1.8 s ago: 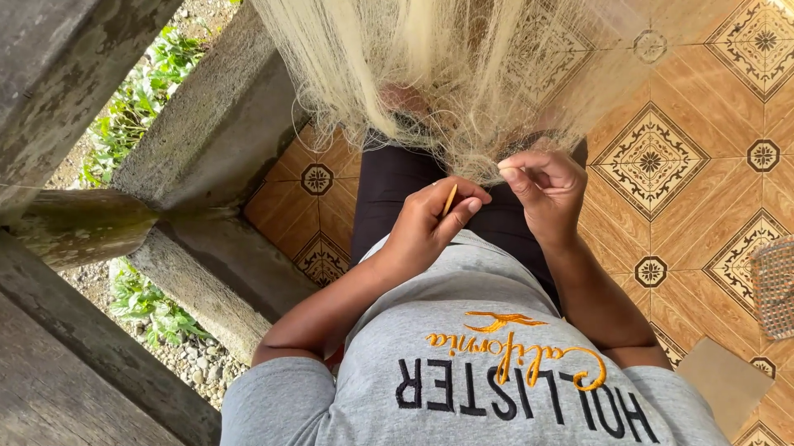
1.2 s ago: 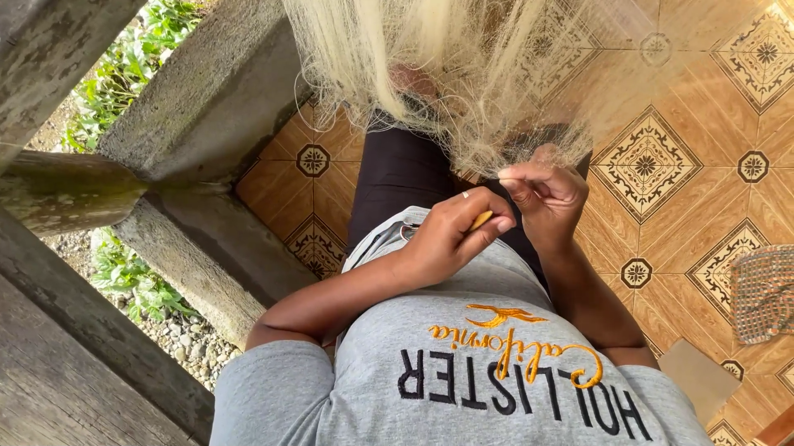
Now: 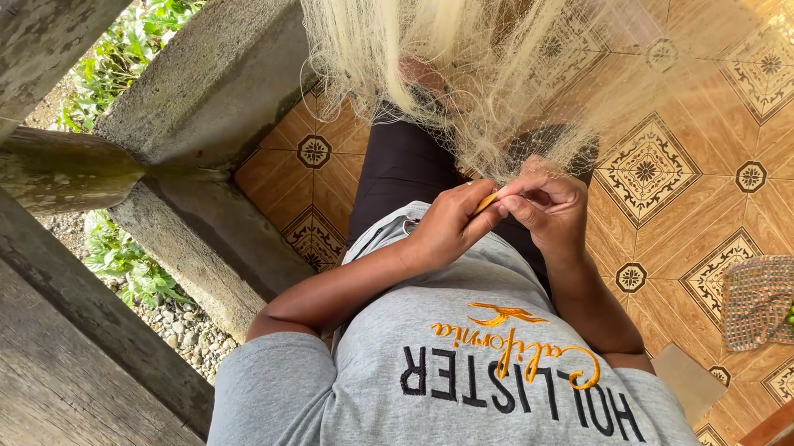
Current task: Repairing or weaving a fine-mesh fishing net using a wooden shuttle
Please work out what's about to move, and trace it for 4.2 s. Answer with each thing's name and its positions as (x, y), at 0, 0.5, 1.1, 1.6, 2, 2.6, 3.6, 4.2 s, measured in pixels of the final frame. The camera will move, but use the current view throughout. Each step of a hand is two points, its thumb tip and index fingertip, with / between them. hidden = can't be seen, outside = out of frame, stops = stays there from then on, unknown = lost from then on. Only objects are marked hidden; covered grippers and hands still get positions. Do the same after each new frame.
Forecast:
wooden netting shuttle: (481, 204) (481, 202) (462, 216) (461, 202) (465, 201) (437, 185) (462, 185) (479, 187)
cream fine-mesh fishing net: (478, 72) (480, 72) (480, 71) (473, 68) (478, 71) (480, 59) (481, 64) (489, 59)
left hand: (507, 206)/(491, 214) (506, 205)/(496, 211) (510, 218)/(500, 220) (484, 200)/(483, 211) (491, 199)/(486, 211) (459, 183)/(484, 176) (502, 183)/(500, 174) (529, 194)/(543, 183)
right hand: (504, 197)/(507, 193) (510, 199)/(512, 196) (531, 182)/(528, 182) (529, 173)/(521, 169) (539, 175)/(520, 170) (527, 175)/(530, 171) (514, 187)/(517, 183) (505, 197)/(512, 188)

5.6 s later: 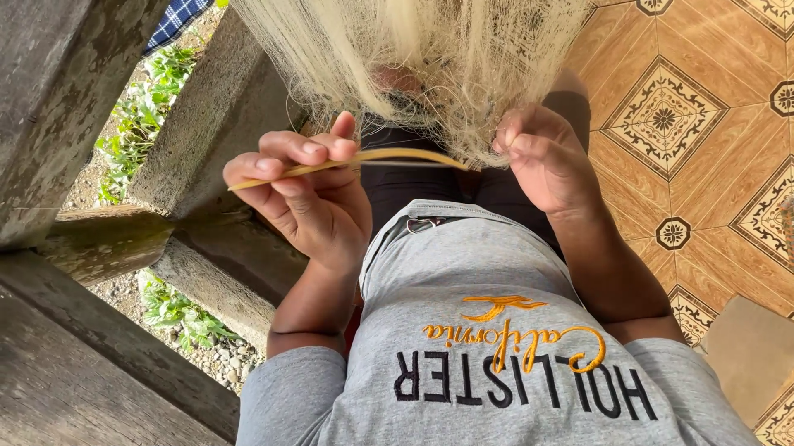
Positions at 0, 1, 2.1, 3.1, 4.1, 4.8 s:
wooden netting shuttle: (351, 159) (407, 168) (524, 200) (451, 208) (450, 221) (451, 221)
left hand: (283, 187)/(278, 165) (457, 147)/(459, 159) (547, 282)/(540, 286) (485, 202)/(488, 207) (497, 229)/(490, 229) (496, 229)/(489, 229)
right hand: (517, 146)/(516, 141) (496, 157)/(496, 151) (496, 144)/(498, 136) (478, 137)/(485, 130) (495, 143)/(485, 139) (487, 141)/(493, 125)

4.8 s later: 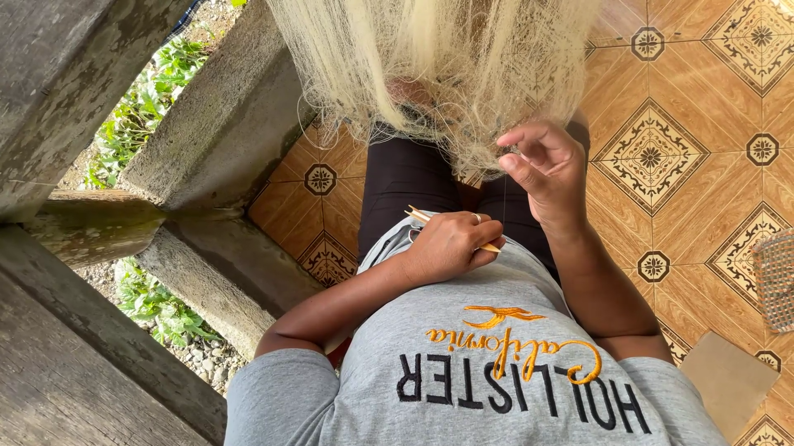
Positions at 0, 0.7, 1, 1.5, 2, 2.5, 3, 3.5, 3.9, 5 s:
wooden netting shuttle: (454, 232) (455, 234) (455, 233) (456, 232) (426, 193) (426, 187) (445, 169) (450, 169) (448, 165) (462, 238)
left hand: (498, 244)/(490, 242) (498, 247)/(489, 247) (497, 248)/(487, 248) (493, 252)/(484, 251) (480, 186)/(483, 176) (494, 184)/(489, 165) (495, 180)/(493, 171) (489, 176)/(489, 170) (491, 173)/(490, 163) (504, 235)/(510, 243)
right hand: (498, 157)/(504, 142) (490, 155)/(496, 148) (491, 155)/(496, 150) (492, 155)/(499, 150) (495, 167)/(501, 161) (495, 167)/(501, 160) (500, 171)/(504, 163) (499, 167)/(504, 164) (500, 165)/(502, 164) (517, 151)/(513, 147)

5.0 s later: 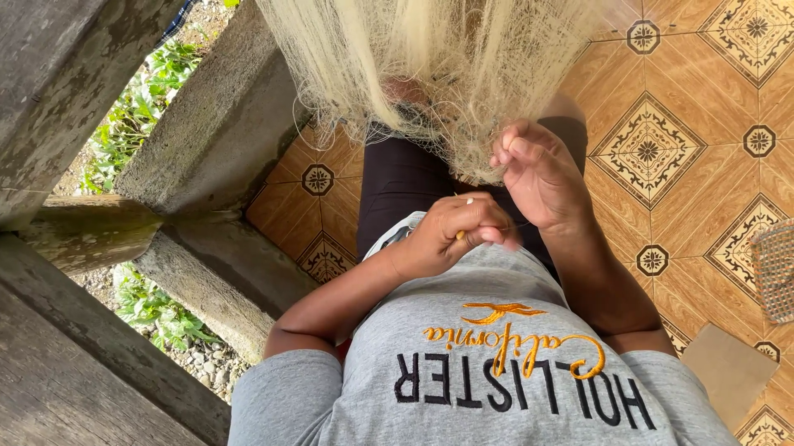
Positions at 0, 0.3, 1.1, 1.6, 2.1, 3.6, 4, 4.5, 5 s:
wooden netting shuttle: (459, 235) (447, 221) (433, 208) (450, 196) (444, 188) (433, 204) (458, 220) (468, 211) (469, 206)
cream fine-mesh fishing net: (434, 72) (436, 68) (436, 54) (429, 54) (424, 56) (442, 64) (434, 66) stops
left hand: (501, 231)/(507, 239) (480, 210)/(490, 221) (460, 194)/(472, 211) (477, 186)/(486, 205) (472, 176)/(483, 195) (462, 190)/(472, 212) (488, 210)/(495, 231) (496, 201)/(502, 220) (497, 199)/(499, 219)
right hand: (514, 146)/(510, 143) (524, 143)/(516, 139) (504, 162)/(498, 159) (505, 160)/(501, 153) (500, 158)/(495, 153) (523, 139)/(526, 134) (508, 165)/(505, 170) (499, 184)/(499, 176) (506, 170)/(504, 171)

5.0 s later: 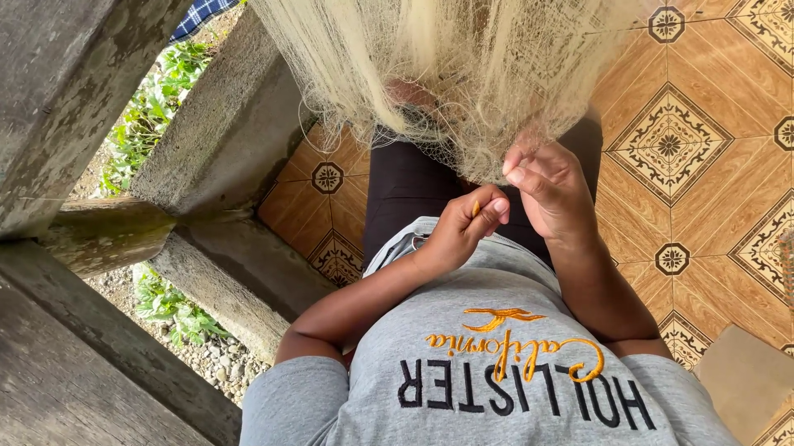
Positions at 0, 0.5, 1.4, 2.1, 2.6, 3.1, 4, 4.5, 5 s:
wooden netting shuttle: (475, 209) (448, 207) (459, 193) (474, 191) (475, 213) (452, 150) (404, 133) (415, 141) (414, 142)
left hand: (503, 202)/(506, 223) (474, 195)/(488, 212) (498, 200)/(499, 168) (517, 210)/(509, 181) (510, 210)/(511, 218) (496, 149)/(494, 140) (429, 117)/(432, 119) (445, 125)/(446, 126) (451, 127)/(446, 115)
right hand: (513, 173)/(511, 173) (514, 153)/(514, 147) (507, 164)/(508, 160) (509, 163)/(511, 160) (523, 162)/(519, 159) (526, 166)/(526, 161) (557, 114)/(538, 120) (529, 124)/(516, 117) (519, 166)/(503, 131)

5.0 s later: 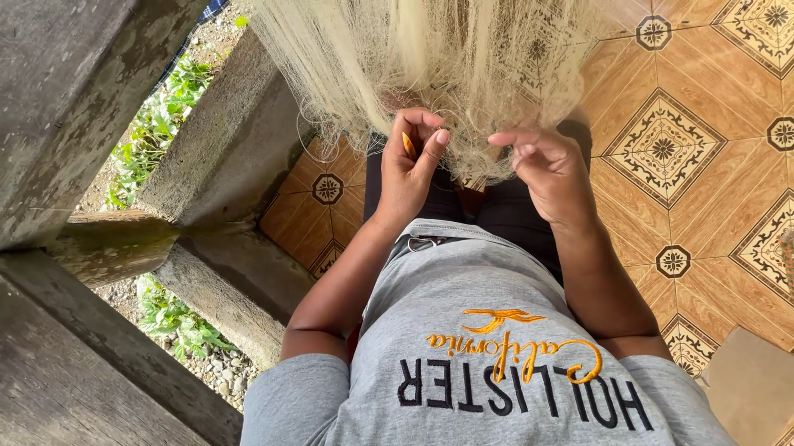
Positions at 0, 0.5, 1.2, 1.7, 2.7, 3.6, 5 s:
wooden netting shuttle: (408, 146) (389, 174) (434, 182) (444, 171) (451, 184) (427, 153) (423, 163)
cream fine-mesh fishing net: (428, 74) (439, 71) (440, 70) (432, 46) (434, 60) (427, 75) (416, 70)
left hand: (444, 131)/(439, 120) (434, 143)/(423, 128) (495, 175)/(492, 162) (501, 163)/(484, 145) (511, 180)/(503, 173) (484, 147)/(486, 137) (473, 154)/(472, 149)
right hand: (513, 168)/(495, 134) (515, 175)/(504, 146) (515, 174)/(506, 158) (506, 169)/(498, 149) (537, 160)/(514, 134) (525, 164)/(498, 133) (491, 160)/(492, 153)

